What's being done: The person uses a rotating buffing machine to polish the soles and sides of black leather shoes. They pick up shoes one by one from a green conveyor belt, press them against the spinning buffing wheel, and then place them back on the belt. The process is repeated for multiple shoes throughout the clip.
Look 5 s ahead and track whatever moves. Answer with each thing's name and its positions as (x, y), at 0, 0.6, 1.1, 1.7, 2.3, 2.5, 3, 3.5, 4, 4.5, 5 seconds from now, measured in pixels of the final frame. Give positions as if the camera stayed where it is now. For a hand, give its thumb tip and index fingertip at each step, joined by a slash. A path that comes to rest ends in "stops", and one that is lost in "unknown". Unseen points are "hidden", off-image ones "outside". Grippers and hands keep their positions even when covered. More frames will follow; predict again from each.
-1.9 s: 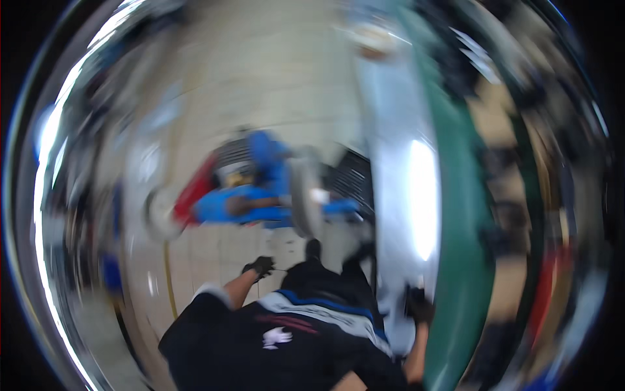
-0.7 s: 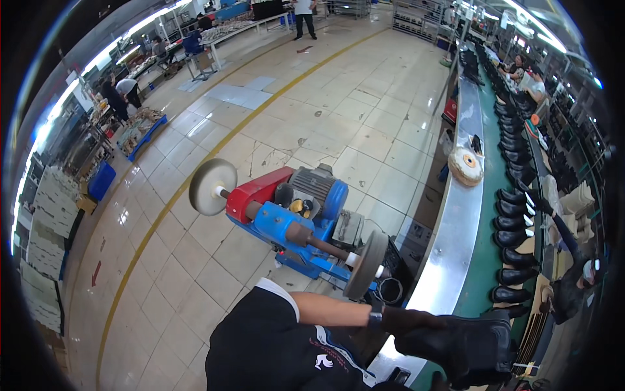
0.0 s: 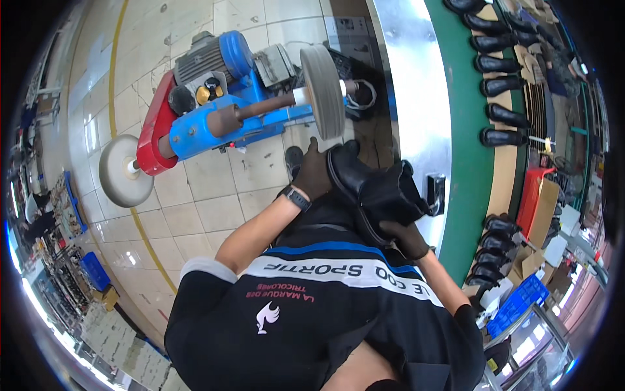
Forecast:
black leather ankle boot: (376, 195) (344, 154) (342, 185) (324, 170) (337, 151) (333, 157) (337, 158) (349, 177) (335, 166) (327, 178) (332, 165)
left hand: (313, 135)/(352, 142) (317, 106)/(334, 106) (305, 126)/(334, 135) (322, 137)/(332, 139) (287, 130)/(295, 129) (293, 130)/(292, 129) (389, 131)/(391, 129) (332, 161)/(330, 152) (320, 126)/(333, 129) (293, 139)/(308, 142) (332, 155)/(338, 147)
right hand: (382, 224)/(380, 202) (346, 159)/(336, 156) (343, 222)/(359, 181) (335, 195)/(343, 161) (360, 144)/(345, 150) (362, 150)/(346, 159) (337, 146)/(326, 140) (353, 165)/(342, 163) (336, 160)/(331, 158) (328, 176)/(328, 169) (335, 198)/(348, 159)

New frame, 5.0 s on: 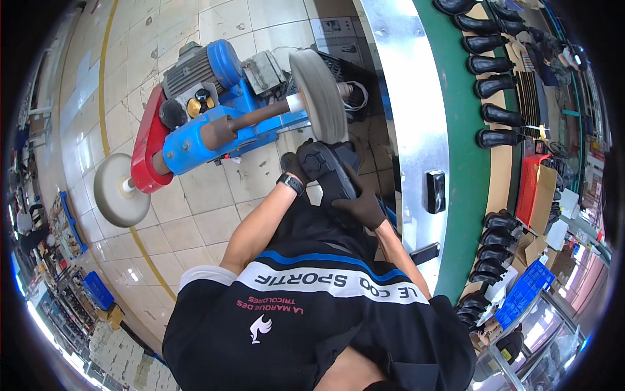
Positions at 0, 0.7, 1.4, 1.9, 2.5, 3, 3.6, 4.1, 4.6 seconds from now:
black leather ankle boot: (329, 171) (350, 176) (349, 177) (337, 177) (343, 161) (339, 159) (318, 149) (343, 171) (470, 169)
left hand: (328, 161)/(333, 152) (328, 147)/(323, 129) (326, 156)/(323, 152) (301, 141)/(323, 150) (316, 129)/(331, 128) (310, 146)/(317, 139) (298, 154)/(304, 142) (307, 185)/(318, 172) (490, 120)/(486, 117)
right hand: (336, 205)/(345, 164) (364, 182)/(348, 177) (362, 199)/(370, 170) (353, 198)/(358, 172) (363, 164)/(361, 151) (350, 147)/(343, 145) (339, 131)/(327, 141) (369, 157)/(353, 164) (486, 201)/(482, 197)

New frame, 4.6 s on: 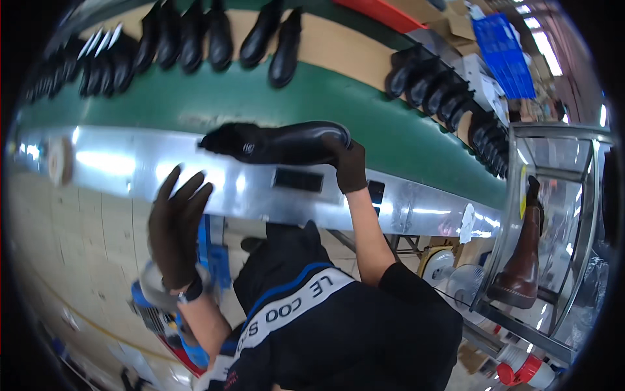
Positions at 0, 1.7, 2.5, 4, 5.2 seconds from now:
black leather ankle boot: (278, 143) (391, 73) stops
black leather ankle boot: (285, 51) (290, 224) (262, 243) (267, 242) (257, 270)
left hand: (170, 197)/(179, 170) (221, 283)/(220, 261) (198, 279)/(203, 256) (218, 262)/(216, 248) (201, 285)/(204, 288)
right hand: (328, 138)/(325, 131) (275, 252)/(215, 235) (255, 285)/(249, 276) (249, 299)/(242, 279) (251, 300)/(235, 290)

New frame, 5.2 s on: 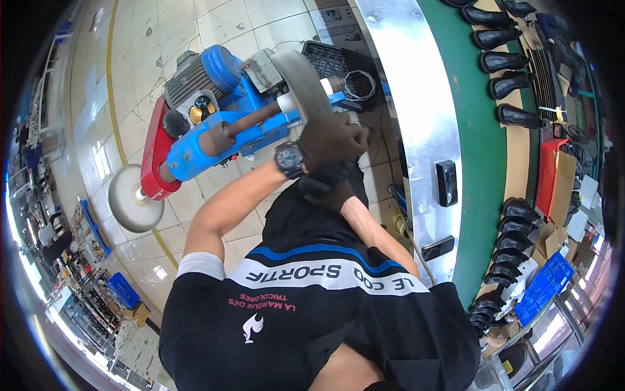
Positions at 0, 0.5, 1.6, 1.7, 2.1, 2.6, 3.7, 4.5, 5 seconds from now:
black leather ankle boot: (327, 181) (335, 168) (333, 179) (336, 169) (339, 167) (354, 185) (333, 175) (317, 146) (386, 182)
left hand: (351, 133)/(349, 137) (367, 225)/(378, 214) (298, 148)/(307, 146) (305, 146)/(313, 144) (319, 149)/(331, 140) (323, 145)/(324, 144) (309, 160)/(316, 149) (291, 148)/(296, 142) (347, 168)/(355, 151)
right hand: (309, 192)/(310, 169) (352, 173)/(341, 173) (331, 190)/(347, 164) (333, 202)/(361, 156) (353, 208)/(360, 160) (371, 204)/(367, 171) (360, 164)/(352, 153) (323, 123)/(315, 131) (416, 175)/(407, 167)

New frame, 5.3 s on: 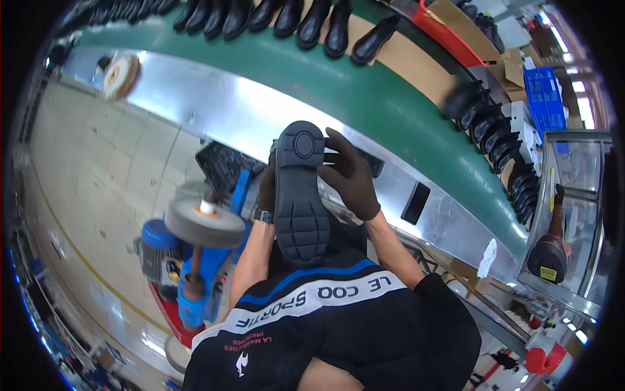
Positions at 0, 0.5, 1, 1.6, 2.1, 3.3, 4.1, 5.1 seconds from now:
black leather ankle boot: (300, 193) (355, 91) (419, 56) (445, 76) (449, 86) stops
black leather ankle boot: (374, 41) (374, 41) (374, 41) (374, 41) (374, 41) (304, 214) (289, 230) (278, 222)
left hand: (274, 164)/(285, 153) (298, 96)/(316, 98) (375, 56)/(380, 47) (408, 105)/(412, 96) (303, 142)/(300, 134) (233, 238)/(253, 222) (230, 234)/(244, 214) (231, 226)/(241, 210)
right hand: (317, 174)/(328, 131) (355, 97)/(372, 71) (413, 105)/(419, 95) (434, 105)/(436, 104) (363, 47)/(389, 53) (324, 235)/(309, 218) (296, 257)/(287, 235) (270, 240)/(269, 238)

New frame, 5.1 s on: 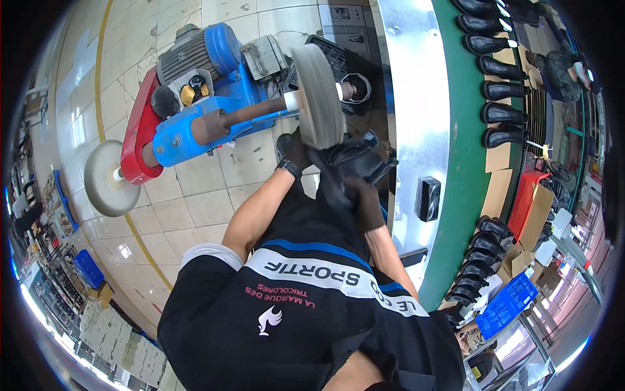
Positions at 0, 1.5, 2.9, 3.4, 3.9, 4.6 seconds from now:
black leather ankle boot: (347, 168) (342, 174) (317, 176) (329, 182) (346, 190) (349, 184)
left hand: (302, 121)/(322, 121) (337, 212)/(341, 202) (289, 138)/(300, 138) (303, 159)/(300, 155) (321, 143)/(327, 136) (326, 159)/(329, 134)
right hand: (352, 181)/(344, 176) (339, 183)/(328, 179) (319, 174)/(311, 175) (332, 225)/(348, 177) (355, 212)/(356, 184) (376, 198)/(342, 185)

